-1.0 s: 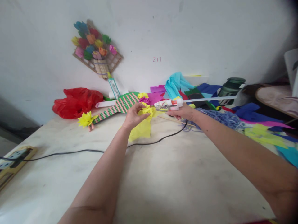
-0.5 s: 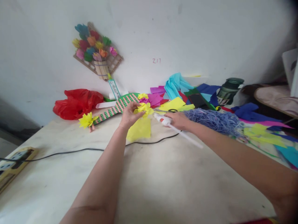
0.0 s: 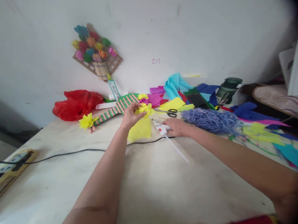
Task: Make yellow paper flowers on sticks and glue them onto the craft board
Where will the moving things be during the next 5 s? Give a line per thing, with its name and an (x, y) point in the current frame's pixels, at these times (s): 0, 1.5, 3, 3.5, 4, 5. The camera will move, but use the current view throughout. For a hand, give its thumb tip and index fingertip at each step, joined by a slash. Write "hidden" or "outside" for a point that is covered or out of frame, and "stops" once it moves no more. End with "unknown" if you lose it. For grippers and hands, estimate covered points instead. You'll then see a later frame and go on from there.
yellow paper flower: (146, 110) (156, 117) (156, 117) (156, 118) (156, 117) (154, 116)
thin yellow stick: (161, 118) (163, 110) stops
left hand: (147, 112)/(140, 107) (157, 119)/(153, 113) (157, 119)/(151, 114) (156, 120)/(150, 114) (156, 119)/(150, 113) (155, 117)/(148, 111)
right hand: (168, 131)/(163, 125) (159, 111)/(156, 111) (158, 111)/(155, 112) (159, 112)/(155, 112) (162, 110)/(156, 111) (160, 110)/(154, 112)

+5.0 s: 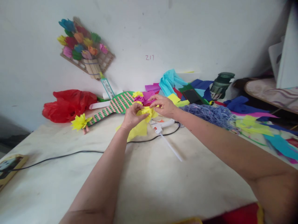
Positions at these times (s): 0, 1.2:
yellow paper flower: (149, 113) (142, 108)
left hand: (149, 114)/(142, 109) (142, 109)/(133, 107)
right hand: (154, 107)/(149, 109) (157, 104)/(154, 104)

